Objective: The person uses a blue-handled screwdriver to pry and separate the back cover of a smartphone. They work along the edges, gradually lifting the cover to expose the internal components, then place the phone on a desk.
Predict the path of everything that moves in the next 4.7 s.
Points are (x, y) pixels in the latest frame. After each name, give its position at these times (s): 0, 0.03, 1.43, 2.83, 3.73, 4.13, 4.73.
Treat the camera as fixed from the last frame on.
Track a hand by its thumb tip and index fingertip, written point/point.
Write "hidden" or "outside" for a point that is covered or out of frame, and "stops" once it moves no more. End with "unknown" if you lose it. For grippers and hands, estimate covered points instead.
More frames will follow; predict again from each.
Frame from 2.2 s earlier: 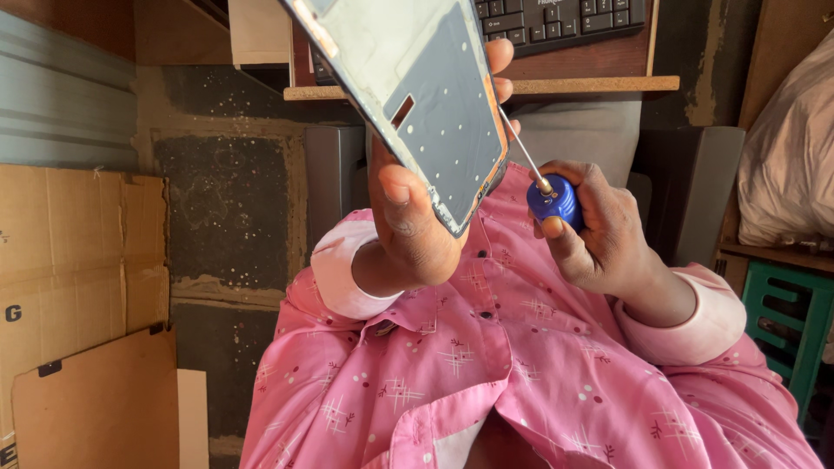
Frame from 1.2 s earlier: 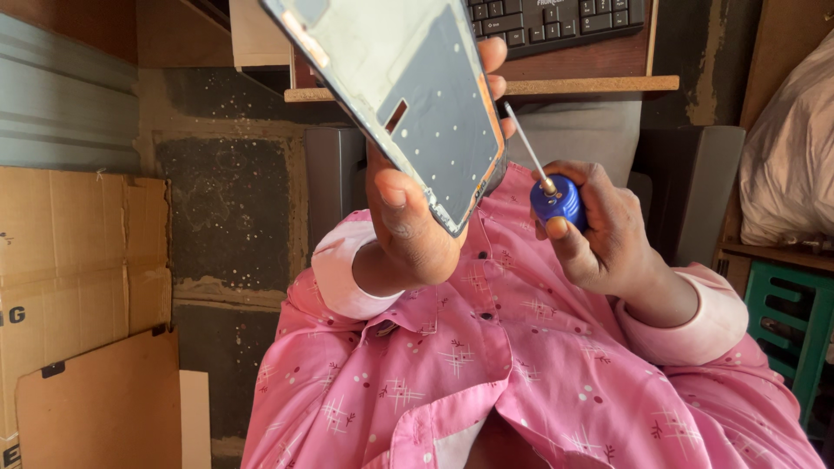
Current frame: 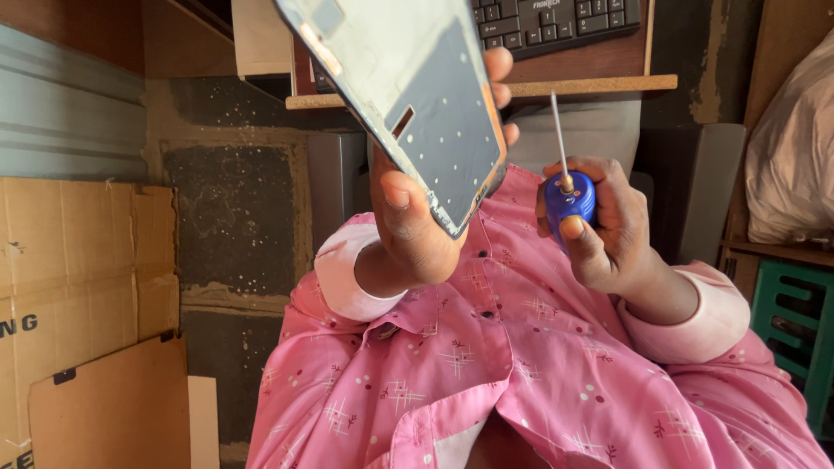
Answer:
opened smartphone body: (410, 89) (414, 93) (475, 190) (464, 162) (457, 167) (456, 165) (512, 175)
blue-handled screwdriver: (569, 199) (568, 200) (555, 222) (572, 196) (569, 201) (566, 201) (606, 177)
left hand: (388, 190)/(459, 72) (390, 188)/(465, 75) (414, 248)/(484, 157) (437, 237)/(454, 128) (393, 214)/(464, 134) (388, 213)/(455, 128) (495, 209)/(470, 152)
right hand: (570, 224)/(558, 173) (568, 224)/(556, 173) (552, 241)/(551, 195) (569, 217)/(561, 167) (565, 226)/(559, 173) (564, 228)/(558, 178) (591, 189)/(590, 156)

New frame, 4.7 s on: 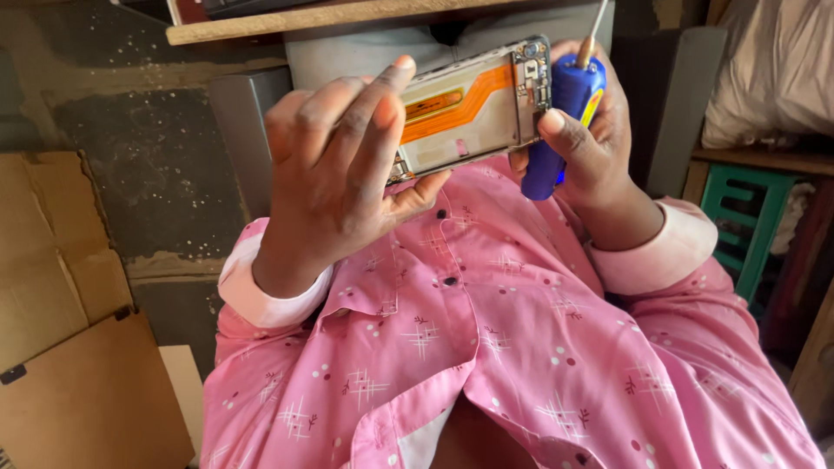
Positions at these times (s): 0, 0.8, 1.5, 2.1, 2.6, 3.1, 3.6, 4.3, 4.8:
opened smartphone body: (456, 112) (438, 126) (416, 108) (435, 90) (431, 98) (433, 95) (430, 91) (426, 94) (416, 96)
blue-handled screwdriver: (571, 102) (561, 117) (536, 115) (564, 112) (558, 120) (561, 134) (554, 138) (551, 143) (539, 143)
left hand: (440, 157)/(393, 92) (438, 225)/(257, 88) (380, 203)/(306, 42) (405, 154)/(307, 48) (378, 143)/(303, 44) (375, 130)/(296, 62) (380, 126)/(295, 60) (377, 122)/(302, 63) (372, 122)/(323, 81)
right hand: (553, 121)/(551, 74) (547, 117)/(533, 86) (534, 99)/(518, 94) (520, 120)/(553, 87) (511, 132)/(556, 94) (509, 147)/(560, 107) (499, 144)/(548, 105) (497, 147)/(546, 110) (486, 151)/(528, 114)

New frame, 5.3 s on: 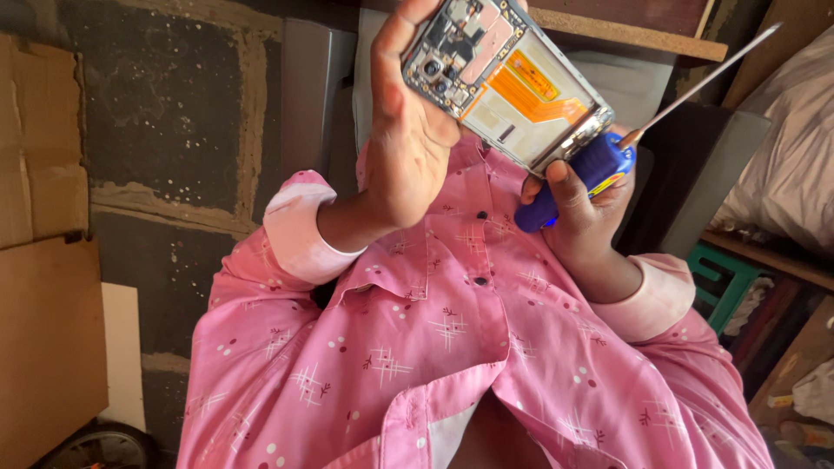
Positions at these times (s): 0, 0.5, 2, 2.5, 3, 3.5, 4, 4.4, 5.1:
opened smartphone body: (506, 85) (467, 67) outside outside outside outside hidden hidden hidden
blue-handled screwdriver: (594, 167) (547, 175) outside outside outside (636, 15) (650, 105) (618, 137) (613, 125)
silver phone battery with yellow edge: hidden hidden hidden hidden hidden outside outside (492, 16) (502, 24)
left hand: (398, 99)/(425, 16) (369, 48)/outside outside outside outside outside outside outside outside
right hand: (558, 166)/(581, 135) (509, 179)/(532, 149) outside unknown

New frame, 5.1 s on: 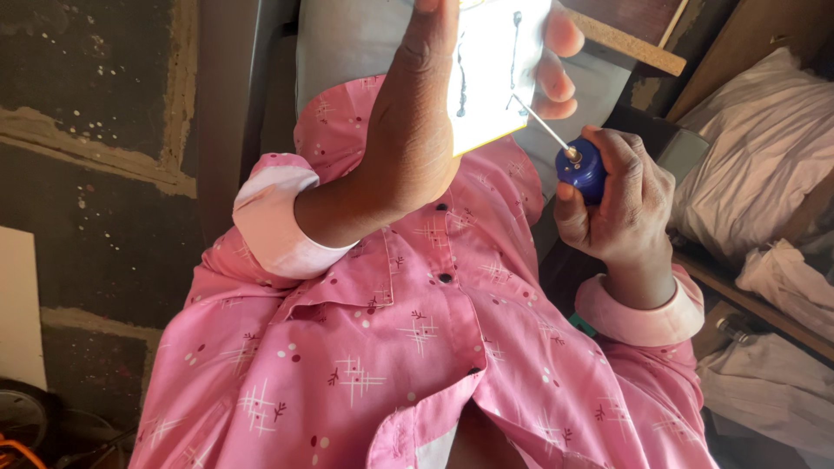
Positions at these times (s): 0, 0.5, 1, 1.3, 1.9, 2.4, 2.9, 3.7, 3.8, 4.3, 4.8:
blue-handled screwdriver: (580, 169) (572, 177) (587, 171) (581, 177) (582, 175) (583, 172) (594, 168) (587, 173) (583, 180) (587, 167) (597, 159)
silver phone battery with yellow edge: (494, 72) (499, 70) (492, 70) (488, 68) (486, 70) (482, 68) (486, 69) (486, 70) (485, 72) (502, 77) (510, 79)
left hand: outside/(539, 27) outside/(539, 23) outside/(532, 21) outside/(533, 22) outside/(526, 16) outside/(518, 13) outside/(520, 18) outside/(520, 15) outside/(519, 14) outside/(537, 17) outside/(558, 9)
right hand: (554, 177)/(592, 131) (549, 182)/(588, 135) (562, 177)/(599, 132) (558, 181)/(595, 139) (558, 180)/(596, 138) (559, 178)/(600, 135) (570, 172)/(611, 130) (562, 179)/(602, 136) (559, 182)/(598, 141) (562, 176)/(603, 132) (572, 166)/(614, 122)

